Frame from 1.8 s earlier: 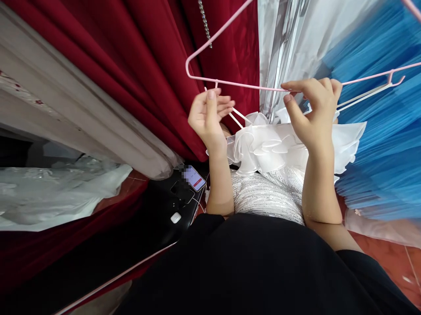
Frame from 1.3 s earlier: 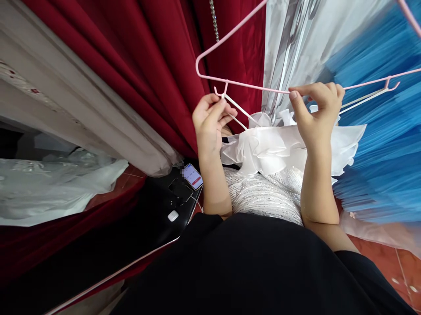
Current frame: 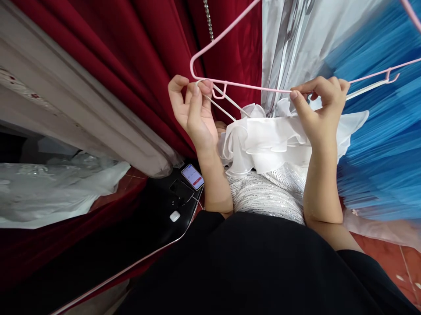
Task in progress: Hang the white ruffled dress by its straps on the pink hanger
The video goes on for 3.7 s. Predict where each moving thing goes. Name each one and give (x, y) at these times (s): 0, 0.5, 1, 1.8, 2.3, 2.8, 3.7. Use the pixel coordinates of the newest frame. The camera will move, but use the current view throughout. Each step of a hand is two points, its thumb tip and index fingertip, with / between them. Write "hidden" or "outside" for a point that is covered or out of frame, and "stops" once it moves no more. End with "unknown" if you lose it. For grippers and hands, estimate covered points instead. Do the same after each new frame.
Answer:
pink plastic hanger: (316, 45) (294, 40) (286, 41) (302, 46) (300, 50) (300, 47) (306, 47)
left hand: (193, 88)/(186, 83) (242, 84)/(243, 70) (228, 73)/(246, 90) (226, 74)/(243, 92) (224, 74)/(242, 92) (230, 77)/(245, 92) (213, 91)/(178, 73)
right hand: (292, 94)/(292, 96) (285, 92)/(283, 92) (357, 98)/(370, 90) (377, 105)/(375, 109) (399, 94)/outside (408, 89)/(391, 82) (306, 89)/(306, 91)

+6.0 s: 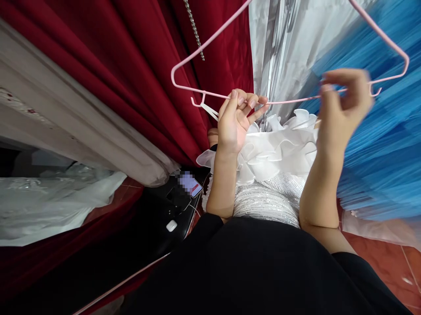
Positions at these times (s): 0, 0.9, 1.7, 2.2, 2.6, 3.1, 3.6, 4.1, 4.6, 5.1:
pink plastic hanger: (293, 51) (303, 56) (293, 58) (269, 49) (275, 49) (287, 51) (294, 50) (299, 47) (307, 46) (301, 43)
left hand: (237, 88)/(245, 105) (230, 107)/(227, 114) (181, 98)/(181, 98) (226, 81)/(244, 89) (218, 83)/(237, 96) (220, 85)/(237, 97) (225, 89)/(237, 98) (225, 105)/(225, 95) (210, 100)/(209, 100) (204, 86)/(211, 79)

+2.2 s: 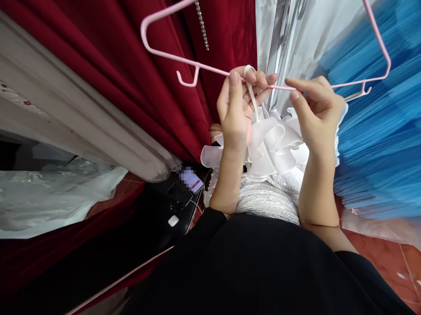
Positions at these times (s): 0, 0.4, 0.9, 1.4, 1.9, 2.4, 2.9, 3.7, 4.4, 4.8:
pink plastic hanger: (280, 37) (286, 36) (299, 39) (306, 39) (311, 35) (320, 34) (314, 31) (317, 29) (322, 27) (325, 28)
white ruffled dress: (271, 168) (278, 169) (283, 168) (280, 168) (278, 171) (273, 172) (277, 176) (280, 173) (275, 175) (276, 177)
left hand: (232, 73)/(251, 82) (223, 75)/(243, 90) (225, 78)/(242, 91) (229, 83)/(242, 92) (229, 100)/(229, 89) (213, 94)/(213, 94) (208, 78)/(217, 70) (277, 98)/(283, 101) (254, 101)/(261, 92) (232, 117)/(236, 112)

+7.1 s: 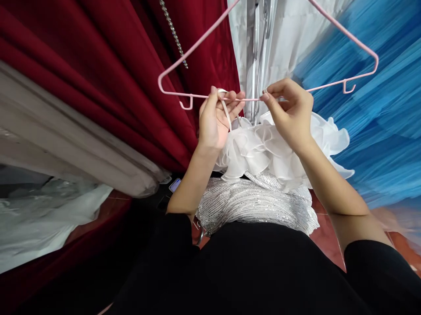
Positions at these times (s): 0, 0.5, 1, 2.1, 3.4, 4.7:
pink plastic hanger: (271, 51) (297, 49) (292, 50) (272, 50) (281, 50) (258, 48)
left hand: (217, 88)/(225, 100) (201, 118)/(196, 107) (214, 102)/(216, 87) (239, 103)/(250, 103) (172, 99)/(172, 96) (178, 73)/(205, 100)
right hand: (267, 95)/(268, 96) (288, 89)/(289, 92) (277, 93)/(280, 97) unknown

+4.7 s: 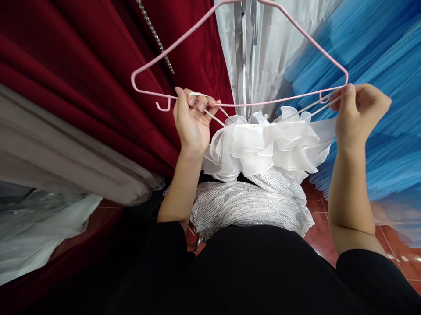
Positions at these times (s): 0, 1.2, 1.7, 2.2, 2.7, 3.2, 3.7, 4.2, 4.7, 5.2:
pink plastic hanger: (245, 54) (276, 56) (268, 57) (262, 56) (263, 57) (263, 61) (276, 58) (265, 57) (254, 57) (232, 54)
white ruffled dress: (257, 175) (253, 178) (254, 179) (257, 181) (257, 177) (253, 179) (257, 178) (248, 177) (255, 177) (255, 175)
left hand: (166, 79)/(195, 104) (192, 120)/(193, 114) (194, 115)/(197, 114) (244, 107)/(245, 109) (243, 109)/(245, 111) (251, 114)/(251, 109) (207, 119)/(209, 121) (149, 103)/(156, 104) (208, 100)/(222, 99) (204, 88)/(223, 103)
right hand: (349, 84)/(335, 95) (267, 101)/(271, 103) (253, 104)/(256, 106) (318, 99)/(316, 86) (346, 96)/(355, 93) (252, 113)/(250, 108) (260, 103)/(256, 103) (259, 104)/(254, 105) (255, 104)/(250, 102) (318, 102)/(314, 108)

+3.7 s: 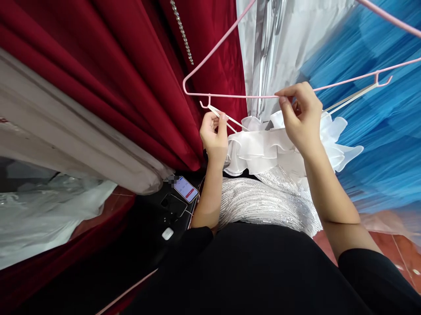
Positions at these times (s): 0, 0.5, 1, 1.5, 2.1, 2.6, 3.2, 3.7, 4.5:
pink plastic hanger: (303, 48) (291, 48) (278, 47) (256, 43) (253, 47) (284, 41) (297, 47) (275, 43) (291, 45)
white ruffled dress: (270, 177) (261, 175) (268, 175) (268, 173) (269, 175) (267, 177) (264, 178) stops
left hand: (221, 113)/(223, 116) (167, 94)/(173, 96) (226, 92)/(240, 92) (223, 80)/(241, 96) (222, 80)/(230, 100) (218, 108)/(222, 99) (206, 106)/(206, 109) (205, 102)/(204, 99) (262, 104)/(262, 108)
right hand: (279, 98)/(275, 98) (278, 99)/(272, 100) (274, 98)/(269, 97) (342, 98)/(336, 106) (336, 104)/(344, 94) (272, 99)/(270, 96) (272, 105)/(269, 106) (271, 103)/(267, 103) (303, 103)/(292, 88)

